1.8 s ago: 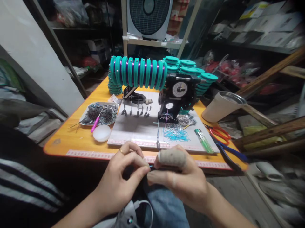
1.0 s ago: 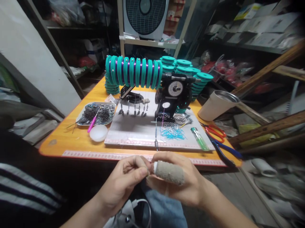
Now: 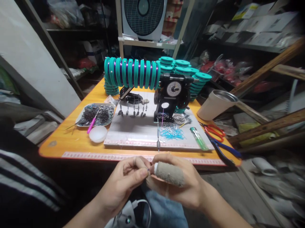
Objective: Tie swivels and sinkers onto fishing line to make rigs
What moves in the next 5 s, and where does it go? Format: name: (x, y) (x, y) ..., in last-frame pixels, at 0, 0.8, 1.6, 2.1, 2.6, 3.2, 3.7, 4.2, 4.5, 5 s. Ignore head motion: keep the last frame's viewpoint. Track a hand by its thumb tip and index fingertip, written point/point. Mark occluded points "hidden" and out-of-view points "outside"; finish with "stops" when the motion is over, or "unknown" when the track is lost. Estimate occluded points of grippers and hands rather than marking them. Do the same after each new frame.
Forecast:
fishing line rig with sinker and swivel: (158, 144) (155, 144) (155, 144) (156, 145) (153, 143) (150, 142) (150, 143) (153, 136) (153, 130) (150, 143)
left hand: (150, 169)/(143, 179) (147, 169)/(141, 178) (140, 173)/(151, 176) (148, 170)/(141, 179) (140, 170)/(148, 172) (142, 170)/(140, 179) (142, 170)/(142, 178) (136, 173)/(146, 172) (135, 172)/(145, 172) (138, 165)/(138, 173)
right hand: (148, 179)/(152, 180) (150, 175)/(148, 180) (144, 149)/(139, 153) (148, 179)/(148, 175) (144, 151)/(139, 155) (146, 175)/(144, 173) (161, 183)/(148, 178) unknown

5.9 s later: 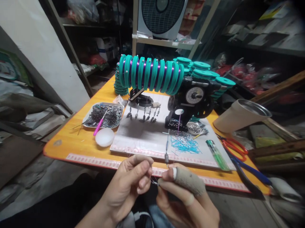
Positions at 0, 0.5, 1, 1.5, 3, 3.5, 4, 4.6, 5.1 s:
fishing line rig with sinker and swivel: (166, 157) (164, 151) (164, 151) (164, 151) (162, 156) (161, 156) (148, 160) (134, 156) (143, 152)
left hand: (152, 163)/(153, 164) (148, 170)/(148, 151) (146, 174)/(150, 155) (144, 172)/(146, 153) (138, 188)/(149, 181) (142, 180)/(144, 189) (125, 184)/(126, 188) (96, 171)/(92, 170) (101, 121)/(97, 124)
right hand: (164, 181)/(158, 182) (160, 173)/(154, 173) (160, 174)/(155, 173) (159, 173)/(153, 172) (158, 184)/(151, 181) (157, 185)/(151, 183) (137, 199)/(130, 199) (113, 196)/(105, 193) unknown

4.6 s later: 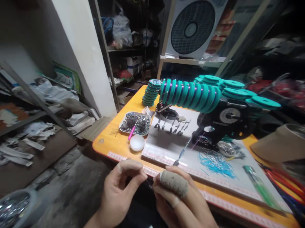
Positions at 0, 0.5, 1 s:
pink-handled needle tool: (133, 130) (134, 126) (126, 127)
fishing line rig with sinker and swivel: (176, 163) (180, 162) (184, 162)
left hand: (139, 170)/(138, 168) (135, 128)/(132, 130) (128, 129)/(133, 123)

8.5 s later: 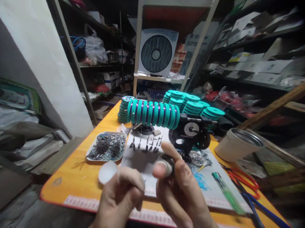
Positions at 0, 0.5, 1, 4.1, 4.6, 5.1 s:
pink-handled needle tool: hidden hidden (157, 199) hidden hidden outside
red-handled scissors: (242, 179) (242, 179) (242, 179) (255, 170) (248, 196) outside
fishing line rig with sinker and swivel: hidden hidden (151, 175) hidden hidden (152, 188)
left hand: (138, 185)/(138, 193) (145, 164)/(146, 193) (139, 154)/(141, 177) unknown
right hand: (176, 160)/(157, 149) (160, 159)/(151, 173) (161, 158)/(159, 168) (251, 174)/(257, 168) (241, 194)/(265, 175) outside

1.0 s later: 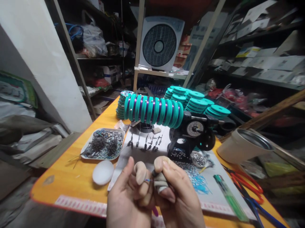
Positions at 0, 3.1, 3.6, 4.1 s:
pink-handled needle tool: (154, 209) hidden hidden outside
red-handled scissors: (244, 181) (262, 175) (259, 209) outside
fishing line rig with sinker and swivel: (148, 181) hidden hidden (150, 192)
right hand: (160, 163)/(158, 173) (257, 179)/(264, 172) (250, 204)/(281, 186) outside

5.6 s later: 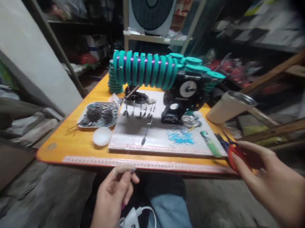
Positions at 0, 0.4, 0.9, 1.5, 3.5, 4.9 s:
pink-handled needle tool: (123, 205) (123, 190) (122, 174) hidden (88, 147) (88, 147)
fishing line rig with sinker and swivel: (143, 141) (146, 139) (146, 135) (152, 132) (151, 146) (165, 135)
left hand: (130, 170)/(133, 171) (137, 168)/(131, 170) (131, 163)/(135, 163) (108, 160)/(114, 155) (166, 205)/(175, 201) (182, 167)/(187, 158)

